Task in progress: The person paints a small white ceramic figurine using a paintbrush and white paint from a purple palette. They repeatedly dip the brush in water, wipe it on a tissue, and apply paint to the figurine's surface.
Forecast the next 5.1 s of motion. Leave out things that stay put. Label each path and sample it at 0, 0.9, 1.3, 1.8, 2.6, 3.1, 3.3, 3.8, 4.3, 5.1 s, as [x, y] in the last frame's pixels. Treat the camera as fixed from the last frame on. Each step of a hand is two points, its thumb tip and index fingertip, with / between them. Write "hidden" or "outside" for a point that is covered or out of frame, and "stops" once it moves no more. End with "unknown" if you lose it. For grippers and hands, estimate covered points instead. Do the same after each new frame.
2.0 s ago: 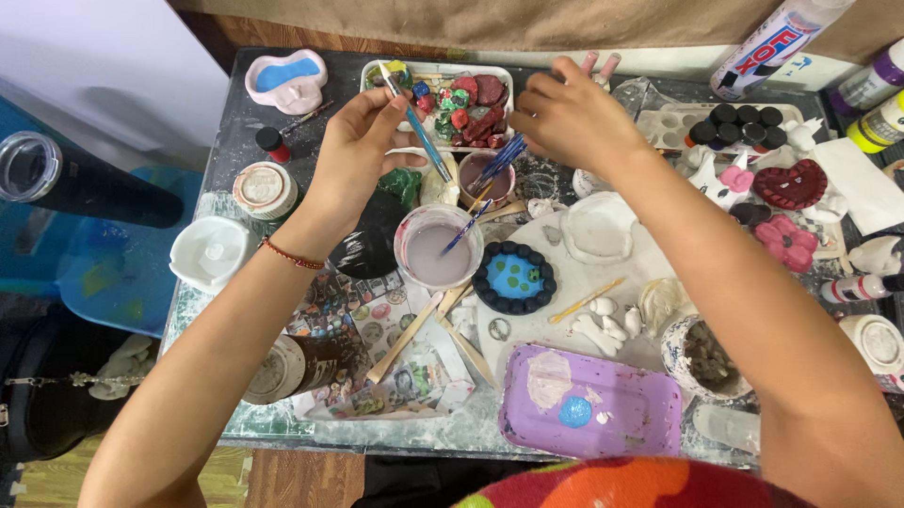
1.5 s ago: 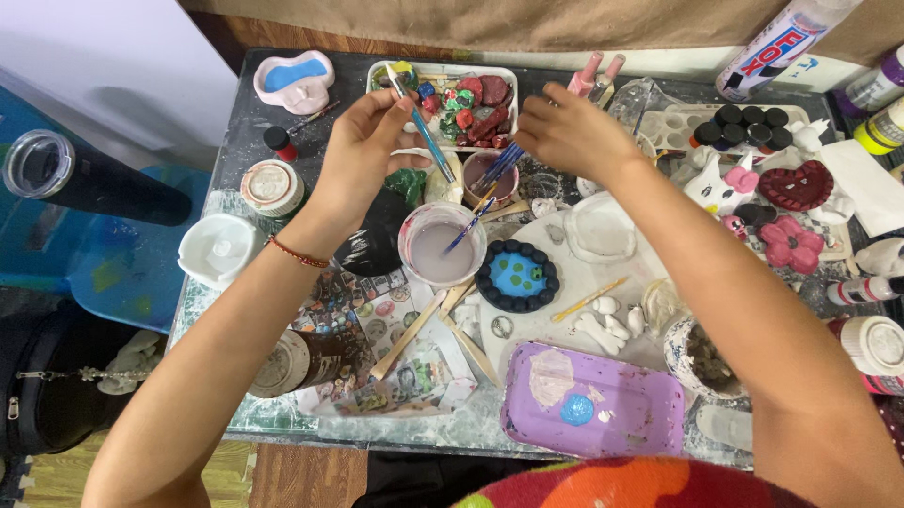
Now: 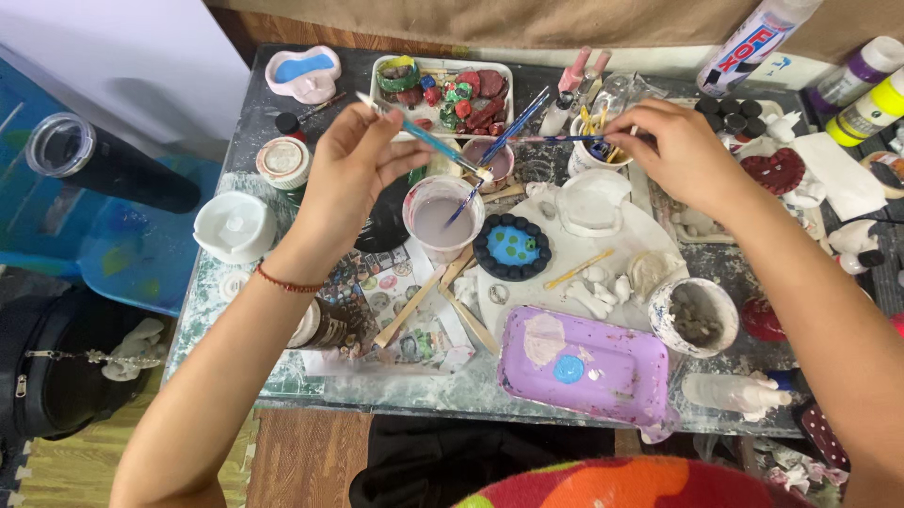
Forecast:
light blue paintbrush with white bristles: [428, 138] [423, 118] [422, 111] [422, 110] [434, 115] [486, 213] [514, 269] [474, 299] [458, 288] [381, 333]
thin blue paintbrush with dark flat bristles: hidden hidden hidden [499, 140] [553, 118] [649, 214] [740, 342] [644, 402] [571, 394] [499, 379]
dark blue speckled paintbrush: [568, 138] [539, 154] [528, 159] stops
crumpled white tissue: [466, 286] [466, 286] [466, 286] [466, 286] [466, 286] [466, 286] hidden hidden hidden [488, 339]
left hand: [390, 115]/[390, 125] [388, 97]/[389, 106] [388, 94]/[392, 103] [387, 93]/[394, 103] [388, 100]/[396, 101] [433, 222]/[435, 217] [467, 283]/[480, 278] [473, 331]/[487, 328] [472, 315]/[455, 300] [446, 382]/[408, 373]
right hand: [613, 141]/[612, 131] [535, 134]/[535, 131] [533, 136]/[533, 117] [539, 118]/[536, 116] [583, 124]/[581, 114] [701, 247]/[703, 230] [741, 359]/[739, 329] [678, 445]/[671, 424] [601, 438]/[591, 423] [516, 407]/[513, 389]

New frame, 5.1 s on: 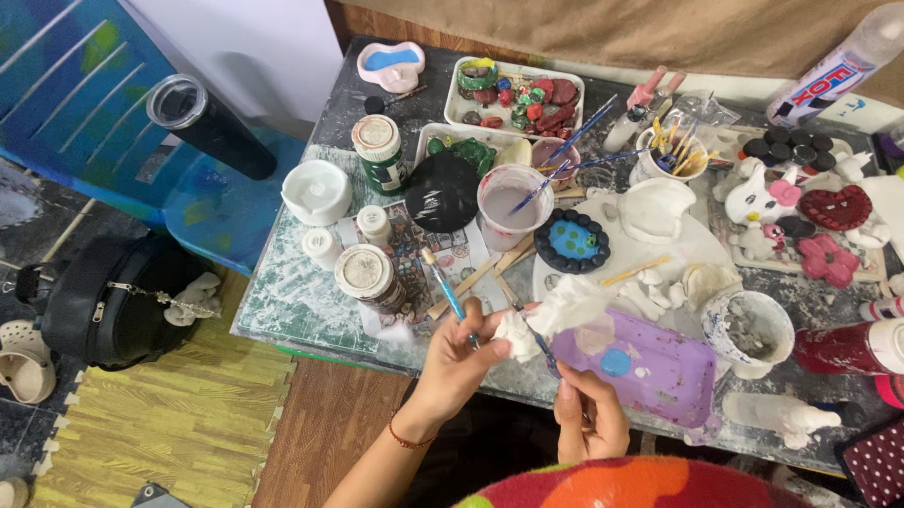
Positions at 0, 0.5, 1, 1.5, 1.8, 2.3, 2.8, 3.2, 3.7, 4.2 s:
light blue paintbrush with white bristles: [451, 296] [455, 291] [447, 283] [426, 275] [460, 295] [462, 280] [421, 270] [435, 310] [454, 281] [450, 267]
thin blue paintbrush with dark flat bristles: [549, 358] [554, 367] [553, 365] [563, 363] [571, 349] [561, 366] [586, 365] [599, 369] [729, 342] [580, 164]
crumpled white tissue: [548, 316] [564, 328] [555, 313] [529, 281] [561, 301] [569, 325] [536, 280] [516, 303] [509, 288] [501, 278]
left hand: [506, 348]/[471, 337] [533, 339]/[482, 330] [525, 321]/[473, 321] [505, 297]/[466, 309] [522, 342]/[487, 339] [534, 329]/[484, 317] [502, 297]/[456, 302] [501, 313]/[458, 322] [498, 291]/[482, 274] [496, 272]/[467, 282]
right hand: [563, 386]/[562, 369] [563, 388]/[570, 371] [567, 403]/[573, 388] [584, 395]/[589, 376] [583, 383]/[587, 364] [580, 397]/[574, 377] [613, 415]/[615, 391] [623, 406]/[606, 388] [699, 312]/[713, 308] [593, 163]/[596, 163]

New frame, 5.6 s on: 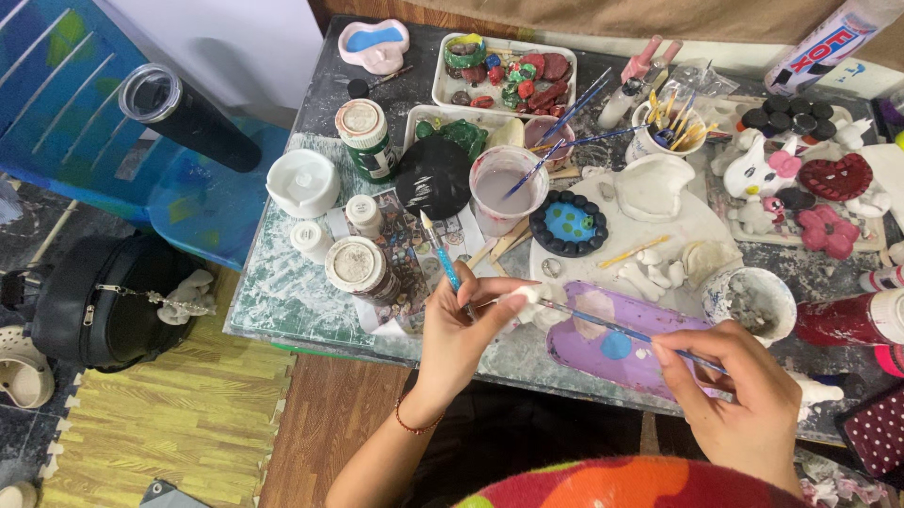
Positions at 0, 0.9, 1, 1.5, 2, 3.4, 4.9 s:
light blue paintbrush with white bristles: [446, 264] [469, 270] [467, 266] [460, 249] [432, 255] [482, 257] [492, 262]
thin blue paintbrush with dark flat bristles: [631, 333] [604, 350] [598, 347] [603, 334] [635, 339] [606, 351] [633, 337]
crumpled white tissue: [537, 305] [548, 376] [547, 370] [542, 337] [524, 301] [546, 343] [564, 316]
left hand: [513, 302]/[469, 303] [533, 345]/[480, 315] [531, 338]/[480, 309] [525, 308]/[477, 292] [512, 287]/[467, 289] [543, 326]/[491, 307] [559, 308]/[509, 304]
right hand: [659, 351]/[667, 336] [636, 355]/[623, 352] [630, 353]/[615, 352] [640, 350]/[623, 348] [686, 361]/[670, 370] [634, 365]/[622, 359] [607, 335]/[605, 319]

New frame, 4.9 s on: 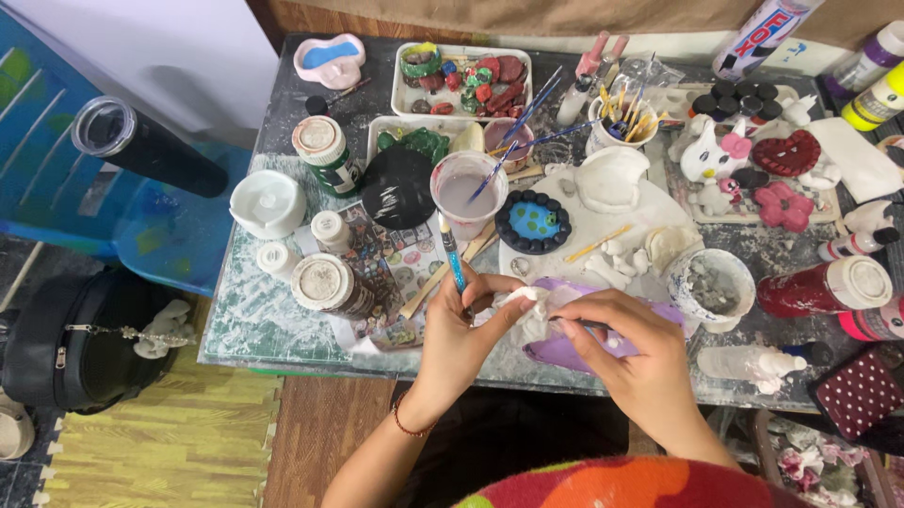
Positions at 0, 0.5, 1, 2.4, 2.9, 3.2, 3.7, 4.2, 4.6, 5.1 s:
light blue paintbrush with white bristles: [453, 264] [450, 279] [443, 307] [395, 237] [398, 239] [421, 244] [427, 262] [442, 284] [478, 289] [475, 270]
thin blue paintbrush with dark flat bristles: [593, 325] [592, 320] [579, 314] [522, 141] [549, 125] [586, 212] [561, 281] [556, 308] [595, 307] [589, 302]
crumpled white tissue: [528, 310] [527, 312] [522, 305] [459, 266] [474, 269] [498, 284] [512, 309] [502, 317] [516, 328] [522, 361]
left hand: [523, 303]/[473, 303] [523, 307]/[470, 312] [507, 303]/[468, 324] [461, 261]/[421, 269] [459, 253]/[425, 266] [484, 266]/[450, 276] [499, 296]/[456, 298] [519, 314]/[469, 315] [526, 334]/[512, 319] [525, 345]/[487, 321]
right hand: [569, 325]/[565, 310] [561, 324]/[562, 310] [563, 312]/[554, 297] [542, 117]/[543, 123] [564, 121]/[561, 119] [573, 226]/[563, 210] [568, 300]/[564, 282] [566, 324]/[566, 305] [578, 326]/[560, 303] [567, 333]/[554, 326]

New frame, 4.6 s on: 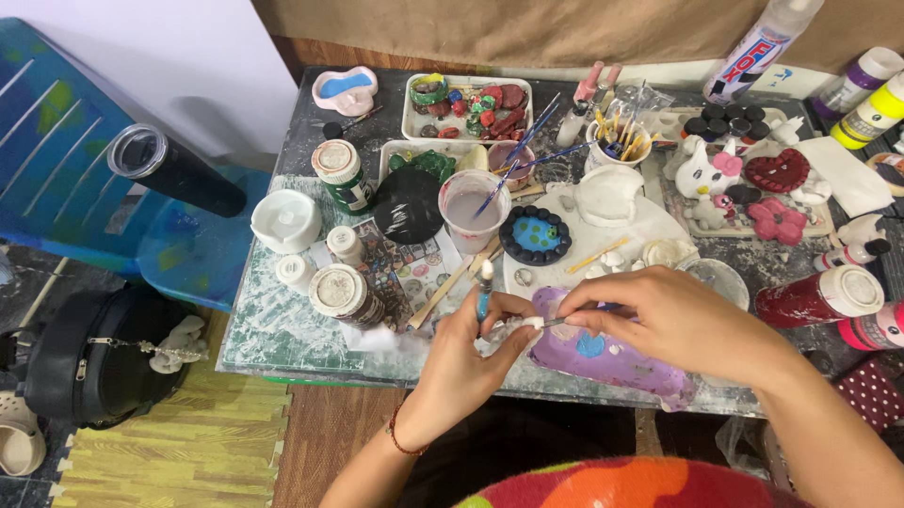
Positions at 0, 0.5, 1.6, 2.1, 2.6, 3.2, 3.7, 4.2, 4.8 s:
light blue paintbrush with white bristles: [483, 296] [481, 277] [468, 276] [478, 281] [483, 285] [484, 285] [478, 279] [431, 267] [459, 286]
thin blue paintbrush with dark flat bristles: [593, 310] [588, 307] [590, 297] [586, 301] [586, 305] [586, 305] [575, 313] [593, 271] [622, 293]
crumpled white tissue: [520, 333] [525, 364] [520, 331] [524, 332] [528, 334] [529, 333] [522, 326] [465, 288] [486, 298]
left hand: [530, 339]/[516, 324] [528, 349]/[492, 326] [528, 323]/[483, 312] [534, 326]/[490, 317] [536, 330]/[493, 319] [539, 330]/[496, 319] [533, 323]/[489, 316] [473, 285]/[454, 274] [488, 292]/[486, 271]
right hand: [578, 329]/[560, 308] [568, 336]/[556, 331] [558, 331]/[557, 309] [559, 334]/[567, 322] [561, 336]/[569, 324] [560, 336]/[570, 325] [573, 327]/[573, 316] [590, 287]/[582, 269] [595, 309]/[590, 293]

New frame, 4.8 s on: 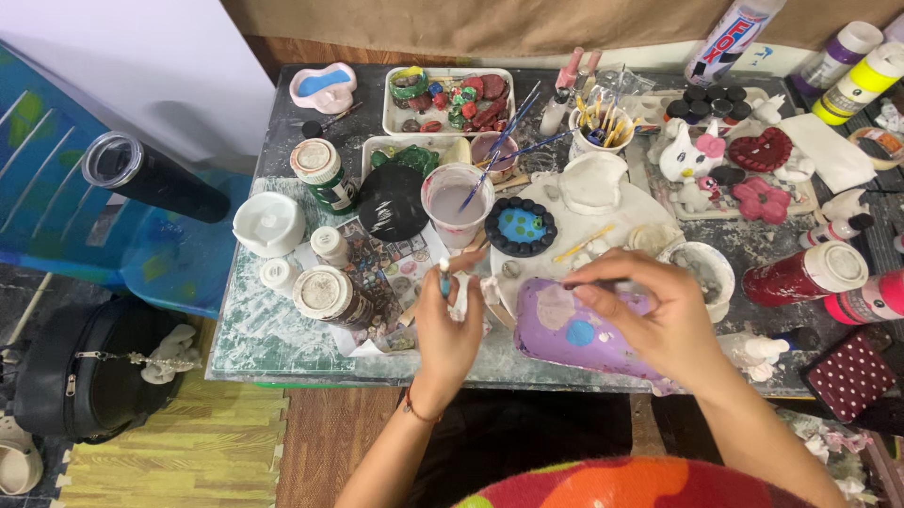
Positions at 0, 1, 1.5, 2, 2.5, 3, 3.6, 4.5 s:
light blue paintbrush with white bristles: [445, 282] [529, 368] [490, 326] [489, 321] [489, 326] [493, 332] [498, 338] [506, 341]
thin blue paintbrush with dark flat bristles: [607, 281] [611, 371] [581, 355] [575, 348] [581, 351] [585, 355] [588, 358] [602, 352]
left hand: [475, 286]/[472, 266] [610, 395]/[557, 378] [571, 364]/[531, 357] [563, 353]/[524, 349] [562, 356]/[525, 358] [567, 363]/[529, 362] [569, 365]/[530, 364] [575, 362]/[536, 361]
right hand: [581, 298]/[576, 282] [616, 386]/[609, 375] [599, 355]/[593, 348] [606, 351]/[594, 350] [617, 356]/[630, 352] [611, 352]/[607, 337] [625, 348]/[623, 339] [643, 341]/[652, 333]

